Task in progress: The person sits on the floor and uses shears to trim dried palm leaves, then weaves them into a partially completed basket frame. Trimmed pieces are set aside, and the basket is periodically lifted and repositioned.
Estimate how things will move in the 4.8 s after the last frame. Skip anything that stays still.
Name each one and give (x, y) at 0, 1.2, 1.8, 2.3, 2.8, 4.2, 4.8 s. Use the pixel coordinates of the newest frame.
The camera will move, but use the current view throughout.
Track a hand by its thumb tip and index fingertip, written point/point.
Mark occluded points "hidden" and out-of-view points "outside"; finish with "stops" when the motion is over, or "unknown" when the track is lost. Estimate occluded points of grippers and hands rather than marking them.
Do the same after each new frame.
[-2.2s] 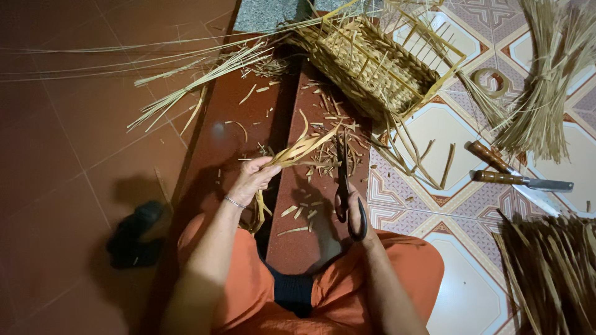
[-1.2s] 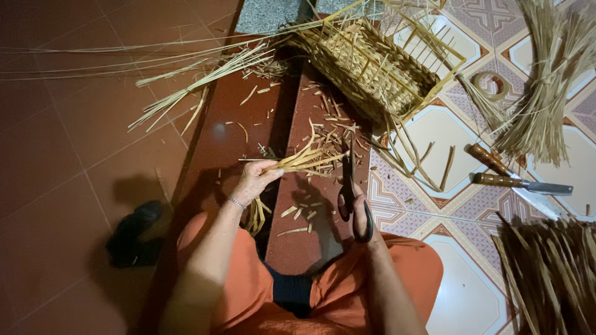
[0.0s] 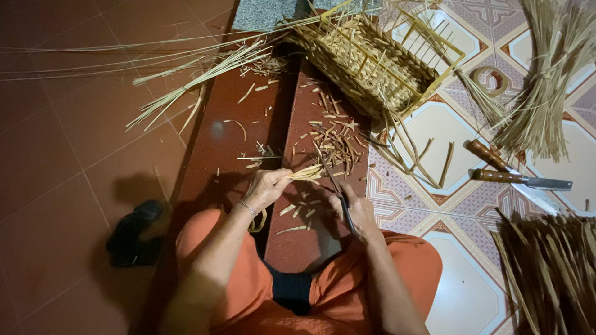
black metal shears: (337, 191) (358, 184) (330, 197) (317, 193) (325, 196) (323, 185) (331, 194)
small bunch of dried palm leaves: (279, 181) (276, 166) (250, 162) (271, 173) (272, 170) (173, 158) (323, 197)
left hand: (291, 178)/(293, 172) (282, 166)/(284, 160) (249, 154)/(248, 165) (269, 168)/(283, 173) (268, 165)/(264, 180) (180, 148)/(186, 148) (331, 210)/(328, 192)
right hand: (333, 199)/(341, 187) (367, 185)/(348, 187) (339, 204)/(322, 191) (335, 190)/(304, 192) (332, 189)/(321, 218) (326, 203)/(335, 182) (297, 216)/(300, 196)

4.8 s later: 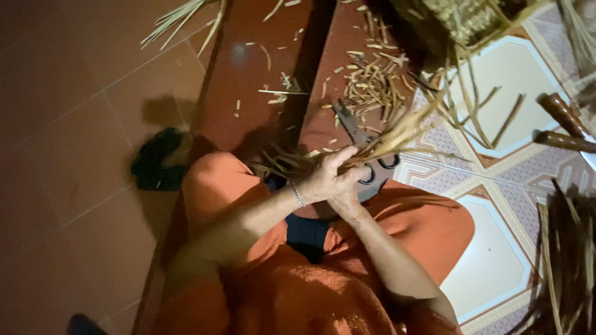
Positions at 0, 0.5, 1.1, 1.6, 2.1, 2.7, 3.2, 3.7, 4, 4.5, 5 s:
small bunch of dried palm leaves: (359, 156) (390, 160) (487, 198) outside outside hidden hidden hidden hidden hidden hidden
partly woven basket with yellow frame: (456, 19) (456, 19) (456, 19) (456, 19) (456, 19) (456, 19) outside outside (443, 12) (306, 54) (292, 84)
left hand: (366, 172)/(366, 152) (321, 172)/(317, 160) (333, 162)/(335, 147) (341, 169)/(343, 162) (339, 168)/(341, 161) (344, 168)/(344, 161) (340, 166)/(339, 161) (338, 162)/(336, 157) (325, 101)/(319, 89) (199, 79)/(215, 81) (216, 105)/(211, 89)
right hand: (325, 173)/(331, 150) (415, 151)/(401, 159) (576, 207)/(556, 209) outside outside (571, 178)/(549, 177) (510, 22)/(500, 55) (482, 70)/(493, 58) (495, 105)/(508, 82) (386, 116)/(393, 80) (359, 109)/(366, 91)

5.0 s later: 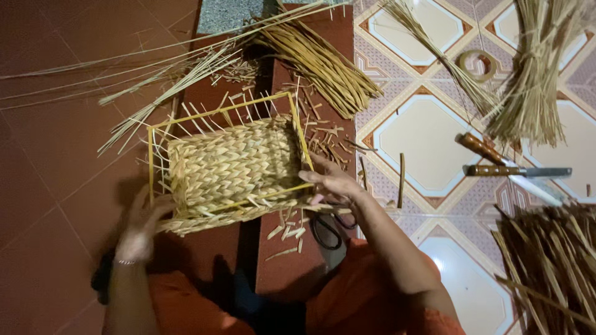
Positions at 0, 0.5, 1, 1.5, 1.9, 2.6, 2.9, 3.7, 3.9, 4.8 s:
partly woven basket with yellow frame: (233, 166) (237, 181) (236, 178) (238, 175) (230, 169) (299, 118) (307, 117) (319, 126) stops
thick bundle of golden palm leaves: (321, 65) (314, 59) (307, 58) (315, 55) (448, 68) (517, 194) (479, 190) (442, 187) (439, 188) (435, 188)
left hand: (161, 200)/(156, 181) (169, 217)/(155, 206) (167, 211)/(153, 207) (167, 210)/(150, 205) (164, 202)/(155, 193) (262, 139)/(266, 126) (271, 163)/(257, 144) (369, 210)/(367, 209) (364, 212)/(358, 211) (362, 217)/(358, 219)
right hand: (303, 173)/(308, 152) (335, 107)/(367, 68) (340, 104)/(350, 86) (352, 98)/(362, 92) (478, 142)/(473, 137) (477, 244)/(464, 228) (424, 223)/(412, 212) (386, 227)/(374, 215) (384, 224)/(371, 213) (385, 229)/(374, 218)

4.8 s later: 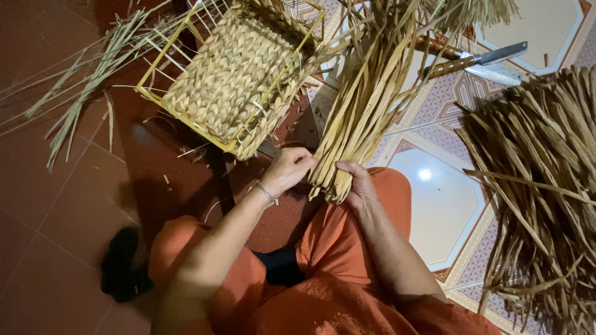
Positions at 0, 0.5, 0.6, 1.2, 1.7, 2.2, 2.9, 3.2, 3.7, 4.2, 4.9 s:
thick bundle of golden palm leaves: (365, 107) (370, 106) (367, 107) (374, 103) (368, 104) (417, 102) (351, 120) (331, 127) (350, 117) (381, 67) (453, 86)
single dried palm leaf strip: hidden hidden hidden (327, 105) (330, 106) (332, 106) hidden hidden hidden hidden (334, 92)
left hand: (314, 158)/(312, 162) (313, 170)/(309, 183) (312, 171)/(308, 182) (311, 167)/(319, 165) (303, 166)/(310, 168) (306, 152)/(308, 154) (348, 161)/(340, 129) (323, 168)/(327, 157) (337, 166)/(319, 124) (344, 142)/(346, 83) (378, 137)/(372, 69)
right hand: (339, 163)/(328, 156) (349, 163)/(328, 146) (347, 160)/(326, 146) (350, 158)/(332, 148) (347, 157)/(331, 147) (414, 159)/(393, 154) (302, 193)/(303, 185) (342, 156)/(322, 155) (344, 124)/(346, 113) (338, 114)/(347, 93) (384, 114)/(398, 89)

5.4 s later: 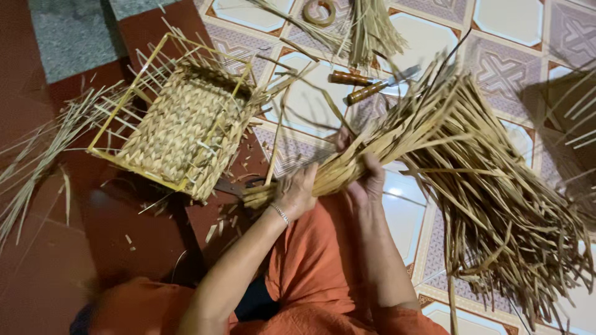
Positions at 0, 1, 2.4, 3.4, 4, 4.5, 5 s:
black metal shears: (238, 189) (238, 189) (238, 189) (250, 190) (253, 187) (258, 209) (212, 202)
thick bundle of golden palm leaves: (363, 154) (362, 233) (244, 232) outside (128, 250) (127, 243) (157, 233)
left hand: (310, 192)/(314, 165) (339, 223)/(344, 211) (195, 201)/(202, 188) (14, 295)/(11, 282) (138, 236)/(136, 223) (140, 229)/(134, 214) (166, 216)/(136, 221)
right hand: (371, 154)/(357, 133) (351, 280)/(377, 207) (230, 242)/(237, 217) (264, 186)/(263, 183) (266, 197)/(264, 177) (261, 209)/(263, 196) (222, 210)/(204, 205)

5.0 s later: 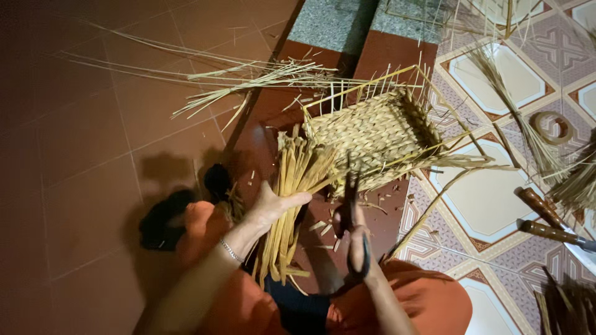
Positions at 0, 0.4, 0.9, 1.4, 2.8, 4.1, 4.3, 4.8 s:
black metal shears: (351, 214) (347, 206) (348, 211) (340, 214) (362, 210) (349, 216) stops
thick bundle of golden palm leaves: (289, 200) (291, 202) (292, 206) (293, 208) stops
left hand: (306, 194)/(280, 179) (310, 199)/(308, 186) (310, 204)/(303, 194) (312, 207)/(312, 191) (316, 206)/(300, 193) (315, 200)/(304, 174) (317, 202)/(308, 175) (312, 196)/(307, 181)
right hand: (362, 230)/(338, 210) (355, 223)/(339, 197) (358, 220)/(338, 209) (348, 230)/(331, 211) (363, 231)/(352, 204) (343, 231)/(353, 204) (344, 229)/(354, 209) (351, 230)/(355, 208)

